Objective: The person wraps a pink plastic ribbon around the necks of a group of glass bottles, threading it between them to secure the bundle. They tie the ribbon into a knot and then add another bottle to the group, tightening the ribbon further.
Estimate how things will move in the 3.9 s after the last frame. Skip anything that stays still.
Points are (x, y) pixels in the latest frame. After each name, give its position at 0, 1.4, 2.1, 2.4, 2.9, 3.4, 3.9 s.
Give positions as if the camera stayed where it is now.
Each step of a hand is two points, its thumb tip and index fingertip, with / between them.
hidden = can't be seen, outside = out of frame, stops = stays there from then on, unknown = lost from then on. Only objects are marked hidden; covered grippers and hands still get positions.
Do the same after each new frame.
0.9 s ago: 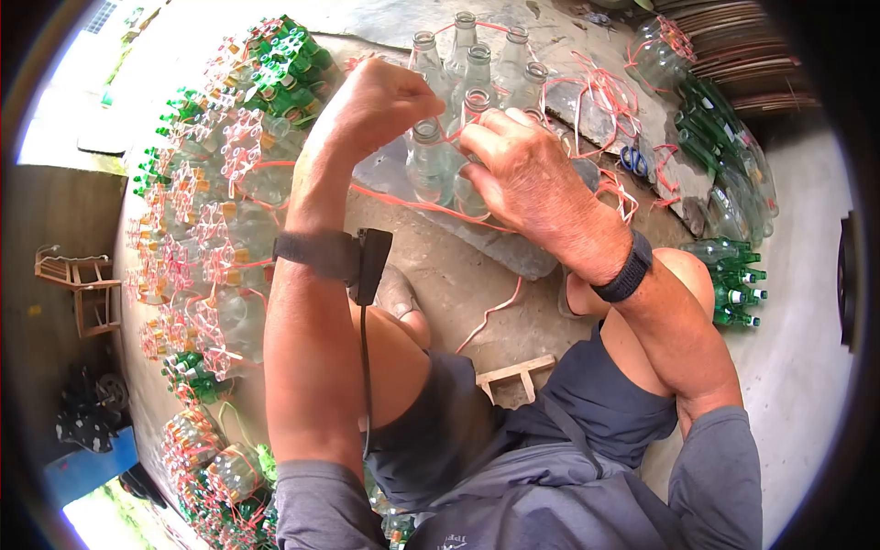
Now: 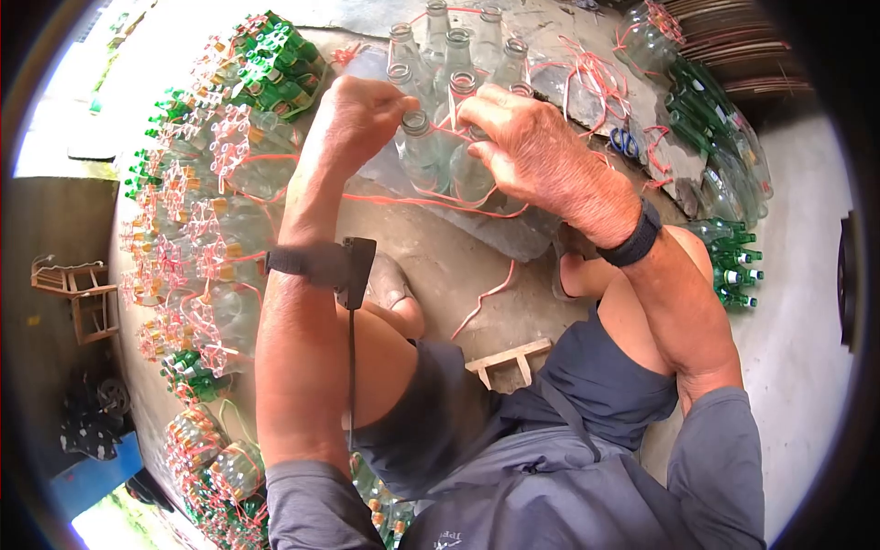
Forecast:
pink plastic ribbon: (443, 126) (478, 149) (467, 150) (461, 146) stops
left hand: (412, 102)/(405, 107) (464, 157)/(465, 153) (451, 158)/(450, 160) (456, 149)/(449, 166) (457, 143)/(453, 179) (458, 142)/(454, 181) (461, 146)/(456, 186)
right hand: (483, 143)/(472, 122) (550, 118)/(531, 110) (517, 113)/(498, 109) (485, 128)/(469, 126) (481, 133)/(464, 142) (481, 136)/(467, 145) (488, 134)/(477, 130)

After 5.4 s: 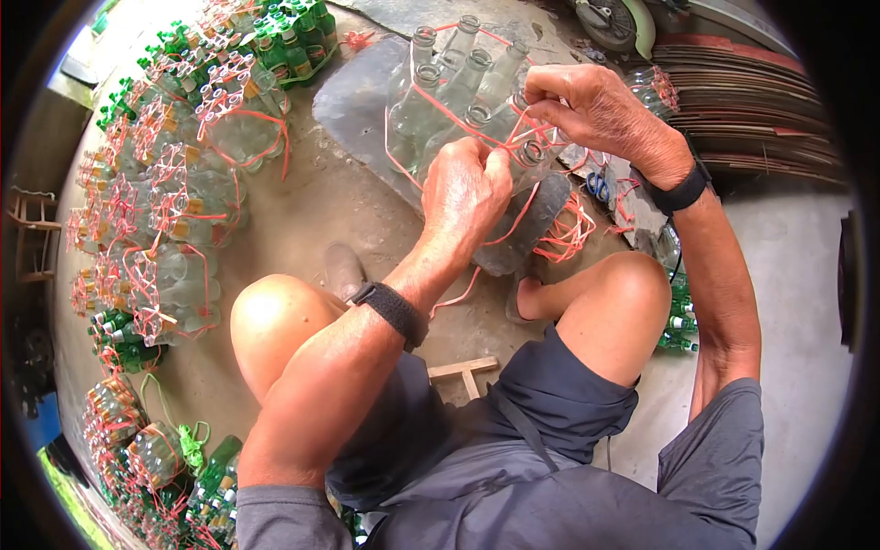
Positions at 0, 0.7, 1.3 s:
right hand: (539, 110)/(547, 99) (538, 81)/(533, 77) (529, 88)/(516, 91)

